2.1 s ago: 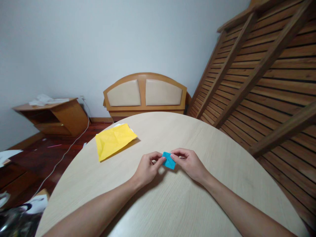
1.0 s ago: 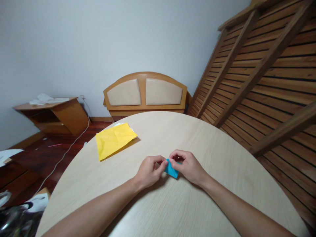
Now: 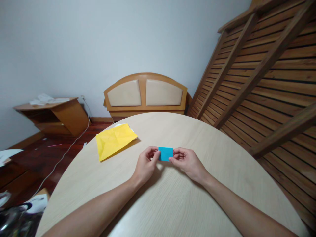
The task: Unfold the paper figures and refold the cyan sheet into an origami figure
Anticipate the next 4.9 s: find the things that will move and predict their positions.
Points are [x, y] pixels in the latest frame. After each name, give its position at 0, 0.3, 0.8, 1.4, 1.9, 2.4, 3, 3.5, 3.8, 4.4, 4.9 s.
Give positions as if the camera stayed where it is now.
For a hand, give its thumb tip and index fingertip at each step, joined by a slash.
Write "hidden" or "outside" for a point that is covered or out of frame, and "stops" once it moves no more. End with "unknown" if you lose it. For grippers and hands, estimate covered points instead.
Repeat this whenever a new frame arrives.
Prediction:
cyan origami paper: [166, 154] [165, 153] [168, 157] [167, 162] [168, 163] [169, 164] [169, 163] [169, 160] [169, 159] [170, 165] [169, 162]
left hand: [161, 151]/[161, 153] [161, 151]/[161, 152] [163, 155]/[165, 156] [166, 159]/[168, 160] [167, 161]/[170, 161] [168, 162]/[170, 162] [166, 159]/[168, 160] [163, 156]/[166, 155] [161, 154]/[163, 155] [168, 164]/[170, 161] [165, 161]/[167, 161]
right hand: [167, 159]/[168, 156] [167, 161]/[165, 157] [170, 158]/[169, 152] [169, 160]/[167, 160] [170, 160]/[169, 163] [172, 161]/[171, 163] [172, 161]/[171, 163] [174, 159]/[173, 161] [174, 158]/[173, 159] [171, 161]/[170, 164] [170, 160]/[168, 162]

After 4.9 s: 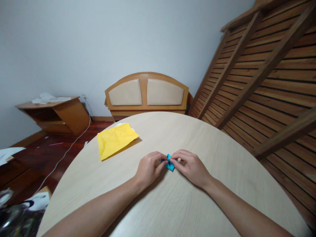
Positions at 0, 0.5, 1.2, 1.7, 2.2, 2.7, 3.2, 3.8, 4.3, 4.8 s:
cyan origami paper: [170, 163] [170, 156] stops
left hand: [167, 162]/[168, 161] [163, 156]/[165, 156] [165, 158]/[169, 157] [164, 159]/[168, 159] [163, 159]/[167, 157] [162, 158]/[169, 152] [165, 159]/[169, 157] [164, 159]/[166, 162] [165, 159]/[169, 158] [165, 158]/[168, 157]
right hand: [172, 160]/[170, 162] [177, 150]/[175, 151] [174, 154]/[172, 155] [170, 160]/[170, 155] [173, 158]/[169, 147] [174, 155]/[168, 155] [172, 157]/[170, 158] stops

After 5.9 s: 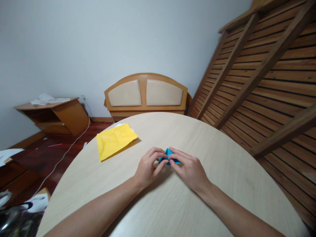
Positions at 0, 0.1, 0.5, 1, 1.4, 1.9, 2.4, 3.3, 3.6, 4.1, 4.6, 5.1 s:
cyan origami paper: [168, 155] [169, 156] [167, 157] [169, 161] [169, 161] [168, 162] [169, 161] [169, 161] [169, 161] [169, 160] [169, 163] [168, 164]
left hand: [166, 160]/[168, 158] [165, 160]/[168, 154] [160, 153]/[163, 154] [170, 169]/[172, 158] [167, 166]/[166, 165] [166, 164]/[166, 166] [164, 161]/[165, 160] [166, 163]/[165, 159] [166, 163]/[165, 158] [165, 160]/[164, 158] [169, 165]/[168, 163] [170, 164]/[167, 162]
right hand: [171, 160]/[166, 158] [172, 159]/[167, 158] [172, 159]/[168, 160] [174, 159]/[170, 158] [173, 159]/[170, 160] [174, 163]/[169, 165] [170, 166]/[168, 158] [170, 163]/[169, 165] stops

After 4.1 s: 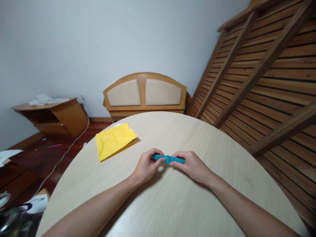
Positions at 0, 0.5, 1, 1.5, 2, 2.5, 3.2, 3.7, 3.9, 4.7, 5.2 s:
cyan origami paper: [168, 159] [168, 162] [168, 163] [168, 159] [169, 159] [168, 153] [170, 149] [169, 152] [169, 151] [192, 129] [206, 129]
left hand: [165, 159]/[164, 157] [169, 164]/[168, 163] [169, 163]/[167, 161] [167, 155]/[167, 158] [164, 153]/[163, 163] [166, 154]/[161, 156] [160, 149]/[161, 152] [159, 150]/[161, 148] [159, 150]/[161, 149] [162, 160]/[162, 151] [162, 160]/[162, 151]
right hand: [171, 164]/[170, 164] [169, 163]/[167, 164] [169, 163]/[169, 165] [172, 159]/[170, 160] [172, 158]/[172, 161] [172, 158]/[171, 152] [174, 153]/[173, 146] [175, 156]/[173, 154] [174, 157]/[172, 150] [197, 133]/[196, 134] [208, 133]/[208, 133]

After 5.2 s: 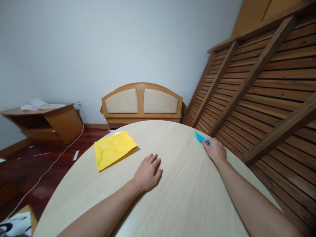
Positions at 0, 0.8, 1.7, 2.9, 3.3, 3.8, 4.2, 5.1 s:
yellow paper sheet: [114, 149] [114, 149] [153, 164] [170, 173] [169, 171] [169, 170] [163, 167] [166, 159]
left hand: [161, 170]/[161, 160] [152, 160]/[152, 152] [170, 182]/[175, 174] [165, 174]/[157, 157] [161, 171]/[153, 154] [164, 172]/[162, 158] [157, 168]/[155, 155] [165, 182]/[163, 165]
right hand: [204, 142]/[204, 142] [177, 153]/[177, 148] [182, 146]/[178, 147] [171, 164]/[173, 152] [164, 176]/[162, 161] [167, 172]/[167, 157] [170, 180]/[164, 164] [177, 182]/[172, 161]

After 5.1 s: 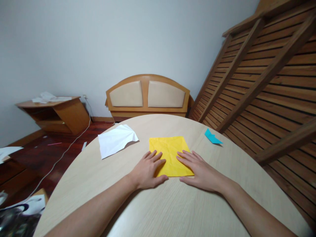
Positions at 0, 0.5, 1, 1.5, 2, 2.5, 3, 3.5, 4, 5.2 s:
yellow paper sheet: [170, 155] [168, 153] [167, 152] [168, 151] [170, 151] [171, 152] [171, 157] [172, 160] [171, 162] [168, 151]
left hand: [167, 179]/[167, 161] [167, 176]/[165, 161] [163, 171]/[165, 162] [160, 170]/[164, 165] [158, 166]/[162, 162] [156, 154]/[154, 148] [157, 160]/[159, 145] [169, 174]/[172, 157] [170, 176]/[172, 158] [162, 157]/[157, 145]
right hand: [180, 179]/[176, 157] [184, 168]/[176, 162] [185, 165]/[177, 161] [188, 161]/[181, 159] [187, 154]/[186, 155] [187, 154]/[186, 146] [185, 154]/[184, 143] [165, 174]/[162, 155] [174, 161]/[171, 150] [185, 155]/[177, 152]

